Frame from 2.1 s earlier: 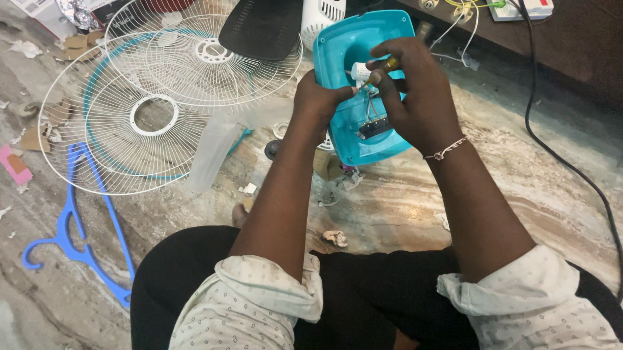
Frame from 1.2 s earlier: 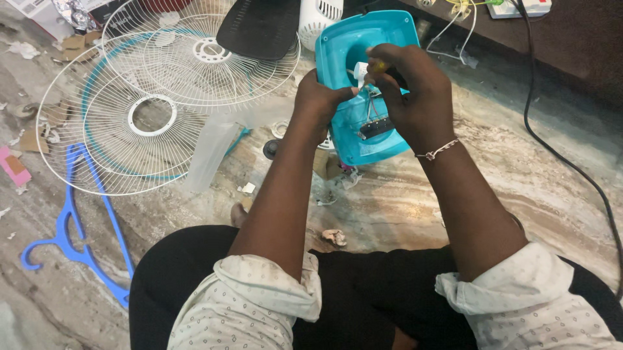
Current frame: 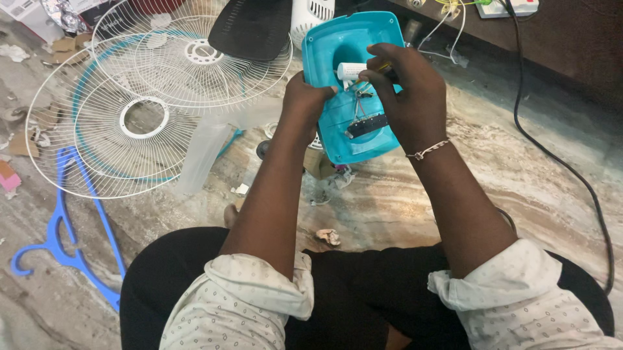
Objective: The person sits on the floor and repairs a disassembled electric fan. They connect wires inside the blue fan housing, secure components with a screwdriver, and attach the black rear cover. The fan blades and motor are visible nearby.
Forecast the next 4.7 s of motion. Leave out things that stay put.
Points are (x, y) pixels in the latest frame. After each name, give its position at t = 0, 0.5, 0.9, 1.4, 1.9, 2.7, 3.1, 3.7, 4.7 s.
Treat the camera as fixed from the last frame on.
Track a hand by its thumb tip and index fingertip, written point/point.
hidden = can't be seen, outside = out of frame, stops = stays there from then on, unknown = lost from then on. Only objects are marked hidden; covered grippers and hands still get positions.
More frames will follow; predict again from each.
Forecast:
blue plastic fan base housing: (355, 87) (358, 93) (362, 102) (362, 104) (365, 111) stops
yellow-handled screwdriver: (380, 71) (378, 89) (375, 102) (374, 112) (380, 117) (374, 125) stops
left hand: (336, 89)/(330, 75) (338, 89)/(334, 74) (350, 103)/(338, 78) (353, 105)/(336, 80) (344, 93)/(338, 92) (348, 94)/(326, 82) (346, 99)/(338, 93) (344, 102)/(336, 92) (346, 99)/(338, 87)
right hand: (365, 74)/(373, 48) (385, 97)/(379, 79) (387, 106)/(381, 97) (386, 119)/(390, 109) (388, 123)/(381, 112) (381, 128)/(382, 130) (376, 134)/(379, 126) (374, 129)/(363, 134) (368, 127)/(377, 136)

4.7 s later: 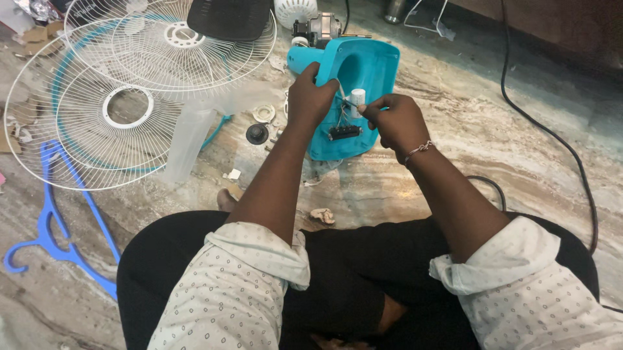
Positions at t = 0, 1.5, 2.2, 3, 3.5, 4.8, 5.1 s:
blue plastic fan base housing: (352, 97) (373, 101) (365, 101) (354, 113) (353, 114) (420, 83) (417, 81)
yellow-handled screwdriver: (362, 110) (401, 130) (403, 144) stops
left hand: (335, 81)/(326, 69) (355, 87)/(351, 90) (293, 112)/(292, 106) (312, 110)/(308, 100) (315, 99)/(313, 91) (291, 108)/(290, 101) (276, 102)/(272, 95)
right hand: (359, 109)/(368, 118) (398, 138)/(409, 120) (403, 105)/(409, 93) (393, 98)/(400, 86) (388, 99)/(391, 90) (455, 94)/(449, 88) (455, 93)/(452, 84)

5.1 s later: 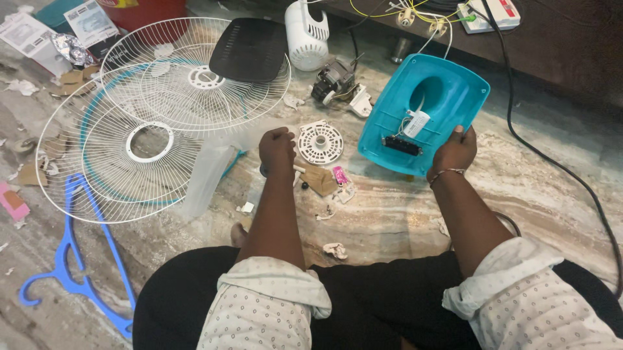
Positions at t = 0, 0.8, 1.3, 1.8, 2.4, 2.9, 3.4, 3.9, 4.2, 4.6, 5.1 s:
blue plastic fan base housing: (423, 116) (396, 115) (397, 110) (397, 110) (397, 110) (397, 110) (397, 110) (397, 110) (397, 110) (419, 99) (441, 88)
black vented cover plate: (248, 50) (248, 50) (248, 50) (247, 47) (246, 45) (243, 39) (227, 33) (373, 60) (395, 71) (409, 121) (418, 131)
left hand: (290, 135)/(287, 128) (295, 87)/(291, 75) (301, 94)/(275, 100) (295, 97)/(276, 93) (304, 86)/(273, 93) (295, 80)/(260, 59) outside (419, 116)/(415, 116) (412, 169)/(403, 161) (366, 126)/(342, 107) (376, 144)/(364, 130)
right hand: (461, 127)/(457, 118) (426, 118)/(448, 104) (404, 111)/(424, 82) (403, 110)/(415, 83) (400, 113)/(407, 88) (397, 113)/(404, 88) (396, 104)/(405, 81) (453, 79)/(424, 72) (434, 105)/(437, 87) (452, 135)/(446, 143) (452, 146)/(443, 150)

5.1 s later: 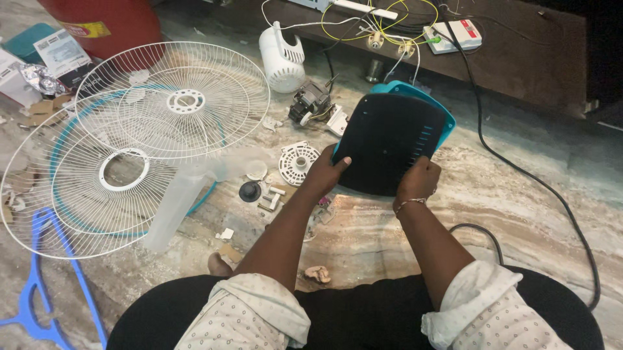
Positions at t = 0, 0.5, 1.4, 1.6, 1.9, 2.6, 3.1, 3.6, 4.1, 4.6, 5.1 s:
blue plastic fan base housing: (409, 102) (389, 128) (358, 107) (356, 104) (358, 102) (355, 101) (359, 101) (352, 102) (362, 119) (355, 121) (352, 122)
black vented cover plate: (388, 145) (387, 140) (360, 115) (357, 111) (360, 109) (357, 104) (359, 105) (353, 105) (362, 125) (356, 126) (352, 127)
left hand: (350, 158)/(339, 145) (346, 148)/(338, 149) (320, 130)/(309, 120) (322, 130)/(310, 120) (329, 133)/(315, 122) (319, 120)/(313, 113) (324, 124)/(315, 120) (323, 130)/(315, 119) (331, 148)/(325, 138) (321, 144)/(313, 137) (309, 130)/(311, 133)
right hand: (422, 158)/(415, 162) (413, 156)/(403, 163) (389, 139)/(389, 137) (387, 138)/(392, 137) (393, 133)/(398, 133) (392, 128)/(400, 125) (387, 129)/(405, 118) (385, 126)/(402, 110) (416, 110)/(420, 93) (413, 111)/(416, 97) (406, 112)/(414, 101)

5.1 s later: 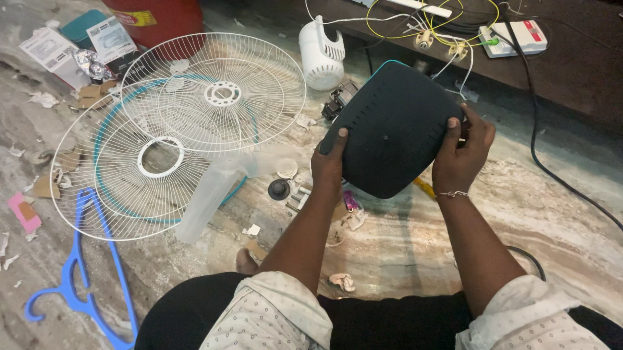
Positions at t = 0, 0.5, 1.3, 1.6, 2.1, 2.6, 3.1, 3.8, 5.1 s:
blue plastic fan base housing: (389, 124) (387, 129) (391, 132) (388, 134) (396, 135) (396, 135) (412, 132) (417, 127) (392, 129)
black vented cover plate: (390, 130) (386, 134) (391, 136) (391, 143) (397, 157) (396, 155) (413, 141) (417, 130) (391, 139)
left hand: (344, 131)/(344, 134) (334, 128)/(337, 139) (346, 131)/(342, 129) (352, 132)/(344, 132) (365, 142)/(355, 136) (368, 151)/(354, 135) (379, 126)/(367, 119) (377, 121)/(361, 103) (352, 133)/(343, 110)
right hand: (452, 118)/(461, 107) (449, 118)/(456, 121) (460, 117)/(460, 112) (450, 115)/(459, 120) (428, 123)/(436, 108) (435, 119)/(443, 104) (470, 100)/(473, 94) (477, 92)/(476, 92) (344, 201)/(335, 188)

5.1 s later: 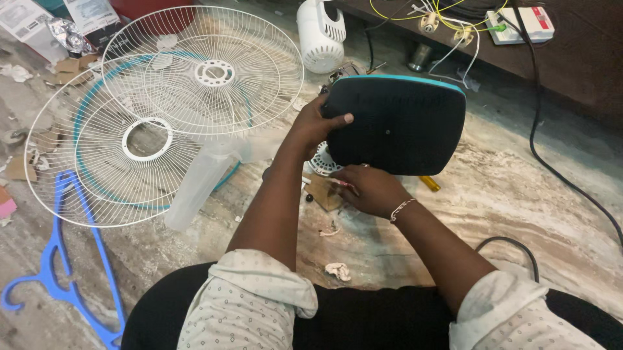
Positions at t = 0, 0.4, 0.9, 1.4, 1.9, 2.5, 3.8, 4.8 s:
blue plastic fan base housing: (394, 117) (391, 110) (393, 117) (392, 114) (396, 118) (422, 123) stops
black vented cover plate: (393, 126) (390, 118) (392, 126) (391, 123) (396, 133) (420, 146) stops
left hand: (352, 120)/(342, 96) (346, 115)/(339, 93) (349, 119)/(343, 91) (347, 121)/(339, 97) (353, 133)/(344, 111) (370, 146)/(362, 124) (285, 197)/(281, 185) (309, 168)/(308, 165)
right hand: (342, 191)/(333, 177) (326, 198)/(324, 192) (293, 219)/(279, 210) (296, 227)/(287, 222) (317, 199)/(312, 190) (375, 151)/(372, 139) (364, 175)/(359, 169) (363, 175)/(360, 165)

